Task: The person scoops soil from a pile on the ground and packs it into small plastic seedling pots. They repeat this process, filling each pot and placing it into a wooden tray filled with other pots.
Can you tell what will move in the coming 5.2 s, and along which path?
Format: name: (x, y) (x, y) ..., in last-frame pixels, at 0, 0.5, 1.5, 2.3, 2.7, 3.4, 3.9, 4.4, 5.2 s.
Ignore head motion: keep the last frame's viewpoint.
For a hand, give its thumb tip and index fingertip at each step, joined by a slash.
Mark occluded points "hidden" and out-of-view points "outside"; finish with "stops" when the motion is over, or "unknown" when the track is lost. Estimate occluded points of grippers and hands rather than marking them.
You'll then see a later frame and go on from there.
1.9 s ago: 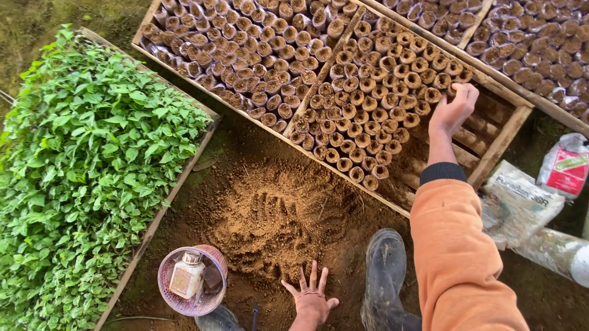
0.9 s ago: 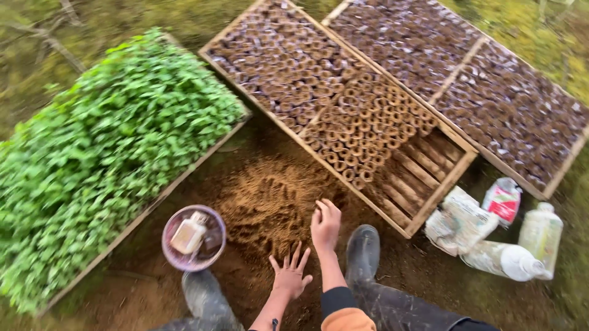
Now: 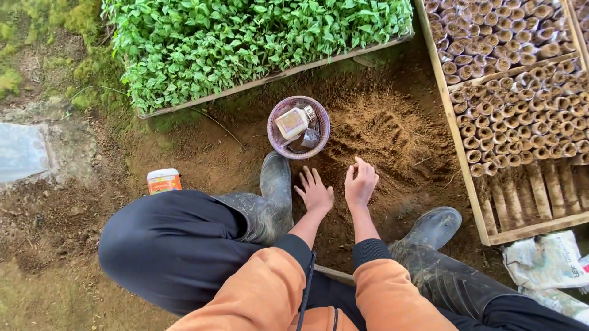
small clear plastic seedling pot: (311, 139) (314, 133) (368, 150) (390, 138) (389, 142) (383, 145) (381, 143) (377, 144) (386, 139)
left hand: (330, 185)/(313, 169) (327, 179)/(316, 166) (358, 128)/(366, 134) (383, 137)/(373, 125) (385, 128)/(386, 120) (386, 142)/(388, 127) (385, 142)/(387, 125) (380, 137)/(376, 123) (377, 122)/(379, 119)
right hand: (351, 166)/(354, 157) (317, 136)/(315, 124) (375, 154)/(381, 136) (399, 145)/(400, 146) (400, 147)/(401, 149) (393, 147)/(395, 150) (389, 146)/(389, 147) (387, 146)/(388, 148) (381, 144)/(397, 126)

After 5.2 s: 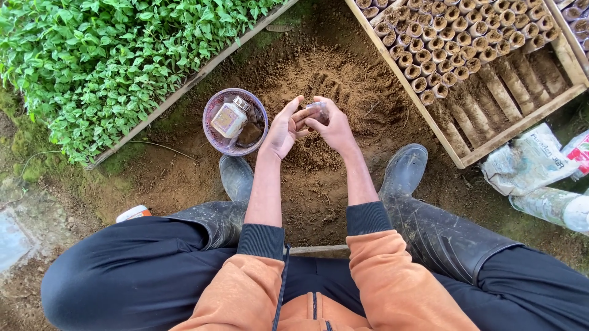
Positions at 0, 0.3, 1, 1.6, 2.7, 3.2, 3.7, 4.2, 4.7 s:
small clear plastic seedling pot: (317, 112) (312, 119) (305, 112) (291, 102) (308, 118) (312, 149) (308, 152) (304, 153) (299, 152)
left hand: (295, 100)/(300, 96) (313, 116)/(286, 94) (290, 107)/(277, 97) (279, 92)/(271, 79) (314, 113)/(308, 102) (318, 166)/(319, 160) (315, 166)/(315, 161) (313, 169)/(312, 164) (309, 171)/(307, 164)
right hand: (308, 120)/(318, 97) (299, 136)/(300, 108) (304, 120)/(305, 119) (294, 154)/(316, 118) (326, 128)/(317, 126) (325, 144)/(323, 131) (317, 151)/(306, 141) (327, 164)/(322, 137) (312, 160)/(316, 132)

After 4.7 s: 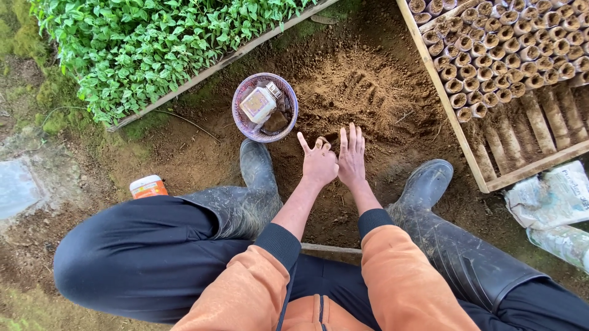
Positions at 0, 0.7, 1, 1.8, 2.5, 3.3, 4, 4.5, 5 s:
left hand: (330, 165)/(329, 157) (334, 163)/(335, 148) (333, 164)/(337, 149) (327, 168)/(325, 161) (327, 164)/(326, 155) (330, 163)/(328, 158) (332, 162)/(329, 156) (331, 161)/(327, 156) (326, 160)/(326, 153)
right hand: (333, 154)/(343, 127) (335, 148)/(328, 134) (342, 152)/(321, 140) (331, 157)/(330, 136) (328, 148)/(319, 135) (338, 164)/(348, 141) (339, 151)/(331, 138) (350, 149)/(331, 133) (338, 149)/(333, 146)

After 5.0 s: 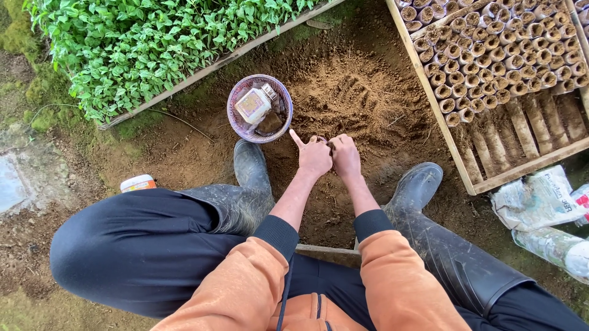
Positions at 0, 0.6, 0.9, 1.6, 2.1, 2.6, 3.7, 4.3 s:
small clear plastic seedling pot: (320, 142) (331, 146) (334, 144) (329, 145) (328, 144) (316, 143) (311, 137) (308, 137)
left hand: (326, 156)/(326, 149) (331, 160)/(333, 152) (333, 150)/(339, 148) (314, 147)/(318, 142) (311, 144)/(315, 140) (301, 124)/(323, 133) (305, 123)/(317, 129) (300, 125)/(311, 130)
right hand: (337, 146)/(332, 143) (343, 155)/(324, 145) (338, 151)/(329, 142) (332, 143)/(333, 135) (332, 143)/(333, 143) (320, 139)/(319, 139) (339, 143)/(346, 127) (336, 146)/(338, 142)

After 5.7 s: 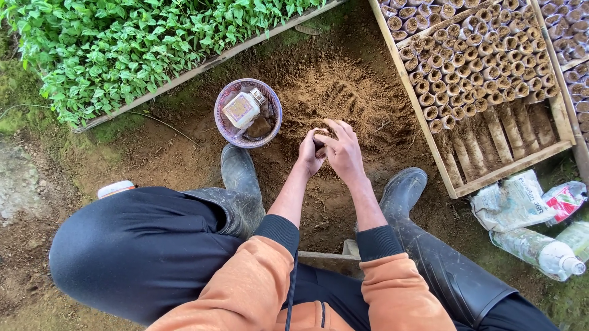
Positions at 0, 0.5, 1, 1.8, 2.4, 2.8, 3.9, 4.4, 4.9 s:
small clear plastic seedling pot: (319, 140) (315, 141) (316, 139) (318, 138) (313, 139) (305, 138) (314, 135) stops
left hand: (316, 127)/(325, 132) (314, 129)/(320, 133) (313, 127)/(318, 134) (315, 128)/(319, 133) (311, 128)/(317, 132) (302, 127)/(308, 131) (312, 126)/(317, 130) (312, 127)/(321, 128) (307, 129)/(316, 131)
right hand: (330, 141)/(316, 137) (327, 141)/(313, 137) (333, 135)/(324, 138) (332, 137)/(325, 132) (327, 140)/(311, 137) (336, 143)/(333, 128) (316, 134)/(319, 121) (312, 142)/(313, 129) (312, 144)/(312, 132)

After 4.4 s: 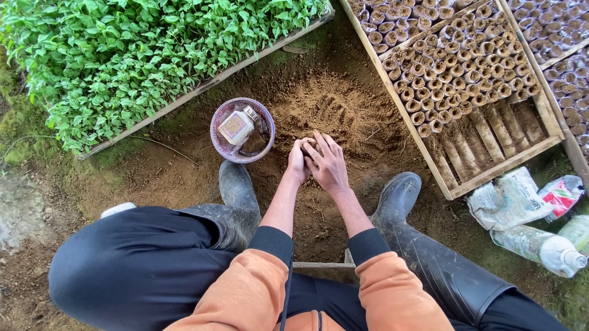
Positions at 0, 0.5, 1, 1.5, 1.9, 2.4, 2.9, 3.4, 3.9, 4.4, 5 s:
left hand: (304, 139)/(313, 140) (300, 142)/(309, 143) (299, 144)/(308, 145) (293, 141)/(300, 144) (299, 143)/(304, 147) (309, 142)/(315, 145) (298, 143)/(306, 144) (305, 144)/(311, 146) (304, 143)/(314, 144) (305, 145)/(315, 146) (292, 143)/(299, 151)
right hand: (304, 155)/(304, 142) (303, 156)/(303, 145) (304, 156)/(302, 147) (323, 152)/(328, 138) (321, 158)/(318, 154) (302, 154)/(301, 147) (318, 169)/(315, 158) (317, 147)/(315, 145) (308, 157)/(310, 149) (309, 160)/(306, 148) (313, 162)/(308, 153)

